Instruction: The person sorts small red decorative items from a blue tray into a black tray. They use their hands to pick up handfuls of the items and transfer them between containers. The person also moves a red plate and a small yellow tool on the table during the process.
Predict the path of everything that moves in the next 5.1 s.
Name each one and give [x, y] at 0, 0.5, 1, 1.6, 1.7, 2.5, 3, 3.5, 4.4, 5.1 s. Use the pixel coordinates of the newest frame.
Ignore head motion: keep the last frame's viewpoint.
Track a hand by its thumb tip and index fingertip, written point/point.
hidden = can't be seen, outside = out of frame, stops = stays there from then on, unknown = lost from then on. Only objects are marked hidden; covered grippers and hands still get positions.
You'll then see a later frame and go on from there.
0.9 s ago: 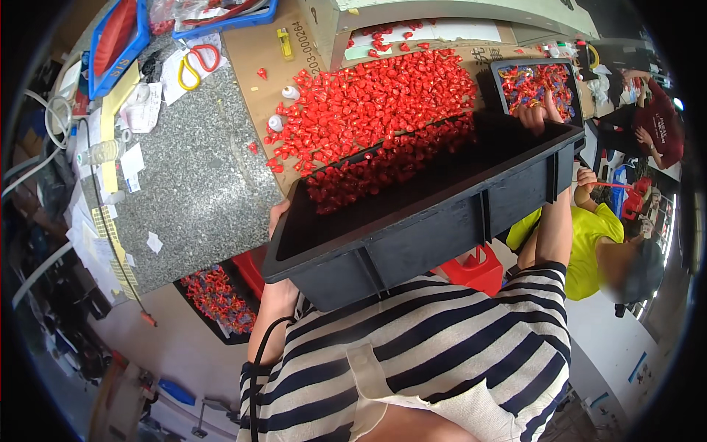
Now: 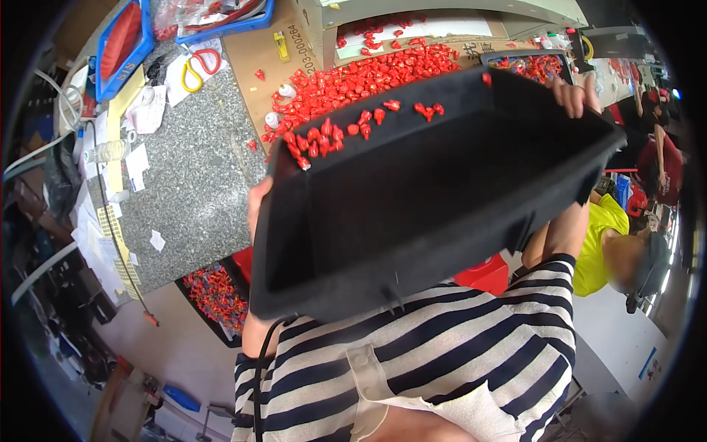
empty black plastic tray: [425, 193] [435, 213] [421, 226] [233, 249] [211, 248] [195, 293] [162, 245] [155, 238] [133, 252] [133, 252]
small translucent glue bottle: [119, 196] [119, 196] [119, 196] [119, 196] [119, 196] [126, 183] [213, 130] [208, 120] [198, 126] [198, 126]
left hand: [275, 190]/[299, 181] [274, 195]/[303, 188] [275, 225]/[304, 217] [180, 327]/[184, 315] [177, 334]/[177, 326] [210, 371]/[206, 364] [184, 317]/[179, 312] [175, 319]/[181, 313] [251, 94]/[253, 78] [277, 132]/[274, 110]
right hand: [581, 75]/[573, 112] [595, 98]/[583, 134] [585, 114]/[570, 156] [254, 195]/[241, 192] [209, 194]/[220, 177] [132, 185]/[135, 171] [215, 131]/[227, 124] [210, 126]/[220, 108] [287, 55]/[298, 46] [293, 100]/[291, 82]

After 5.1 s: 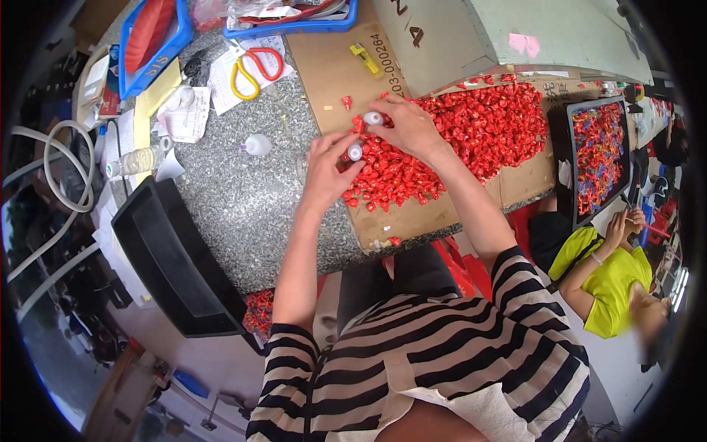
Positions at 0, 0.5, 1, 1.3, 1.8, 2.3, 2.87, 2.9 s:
pile of small red ornaments: [458, 138] [458, 138] [448, 140] [463, 139] [445, 127] [426, 124] stops
small white glue bottle: [373, 118] [351, 75] stops
small white glue bottle: [355, 152] [328, 93] stops
left hand: [355, 161]/[353, 136] [338, 102]/[327, 84] [333, 180]/[328, 167] [349, 167]/[339, 150] [399, 155]/[372, 129] [359, 145]/[339, 124] [392, 224]/[383, 199] [394, 222]/[385, 196]
right hand: [377, 128]/[375, 103] [355, 82]/[358, 68] [356, 124]/[355, 111] [381, 136]/[386, 121] [452, 174]/[481, 175] [388, 245]/[394, 229] [447, 203]/[454, 195] [447, 202]/[454, 195]

